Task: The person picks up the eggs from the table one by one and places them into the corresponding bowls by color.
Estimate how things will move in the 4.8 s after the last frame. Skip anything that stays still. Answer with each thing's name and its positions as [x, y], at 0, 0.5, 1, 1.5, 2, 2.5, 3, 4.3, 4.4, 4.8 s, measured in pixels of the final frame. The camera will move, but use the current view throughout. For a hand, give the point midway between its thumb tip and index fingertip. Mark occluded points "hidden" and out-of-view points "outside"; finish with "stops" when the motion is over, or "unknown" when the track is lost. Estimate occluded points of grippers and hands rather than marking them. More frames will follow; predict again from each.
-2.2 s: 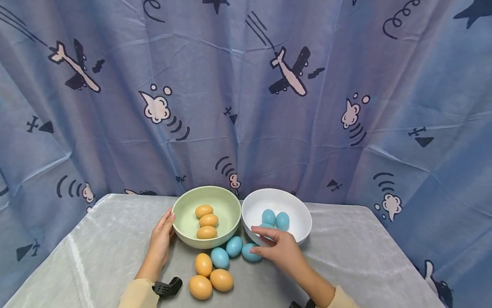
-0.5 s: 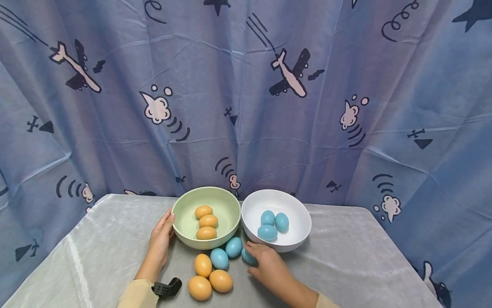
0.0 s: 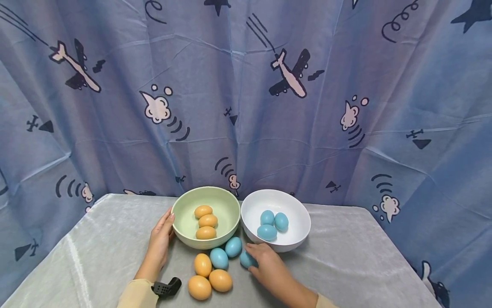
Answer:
blue egg: [248, 258] [247, 259] [246, 260] [244, 260] [246, 242] [250, 229] [256, 219] stops
right hand: [256, 259] [255, 261] [253, 260] [251, 259] [252, 243] [257, 228] [263, 218] stops

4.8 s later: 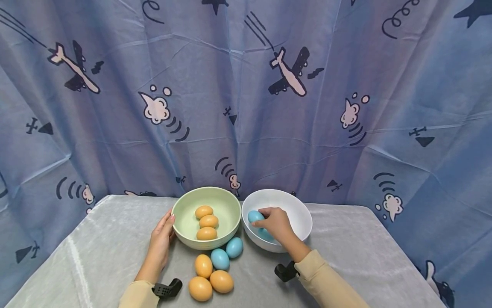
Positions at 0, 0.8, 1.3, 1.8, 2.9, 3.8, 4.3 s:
right hand: [263, 218] [253, 219] [243, 232] [241, 242] [240, 245] stops

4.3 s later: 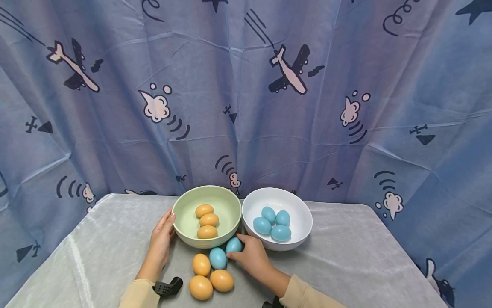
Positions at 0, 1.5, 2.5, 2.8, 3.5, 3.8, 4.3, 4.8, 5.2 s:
blue egg: [234, 247] [249, 241] [272, 225] [272, 228] [270, 231] stops
right hand: [240, 244] [255, 239] [277, 223] [278, 227] [276, 230] [277, 231] [279, 226] [267, 231] [257, 242]

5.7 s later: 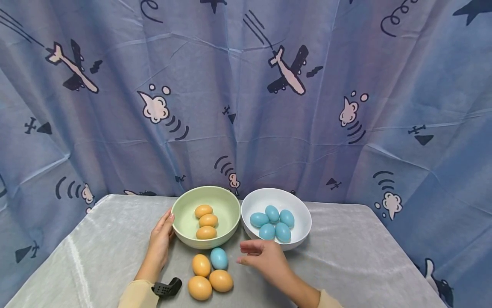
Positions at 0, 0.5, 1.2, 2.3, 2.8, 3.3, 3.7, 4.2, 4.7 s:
blue egg: [219, 258] [219, 258] [219, 258] [218, 257] [226, 254] [231, 248] [240, 239] [249, 229] [258, 222]
right hand: [246, 252] [237, 256] [230, 256] [225, 256] [233, 252] [239, 246] [248, 236] [259, 225] [266, 218]

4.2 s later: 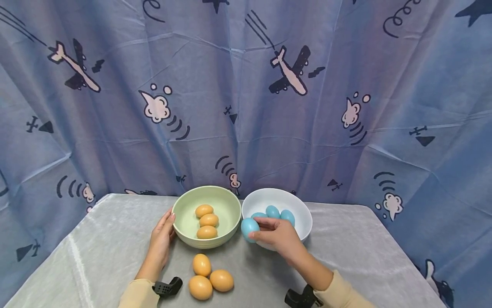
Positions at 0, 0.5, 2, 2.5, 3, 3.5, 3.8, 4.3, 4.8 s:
blue egg: [250, 229] [259, 222] [256, 227] stops
right hand: [259, 225] [267, 218] [264, 221] [254, 223] [241, 246] [239, 257] [237, 263] [235, 270] [233, 275]

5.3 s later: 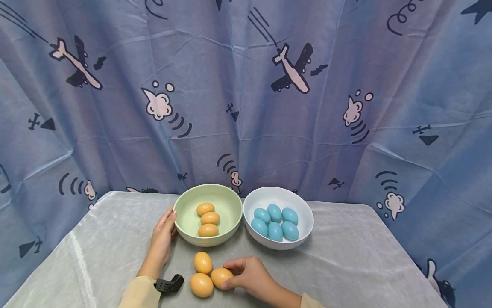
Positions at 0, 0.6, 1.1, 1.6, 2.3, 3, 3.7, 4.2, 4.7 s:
orange egg: [222, 278] [224, 268] [222, 241] [219, 228] [215, 224] [212, 230] stops
right hand: [230, 277] [232, 266] [231, 238] [228, 226] [223, 222] [219, 226] [219, 233] [222, 242] [220, 253]

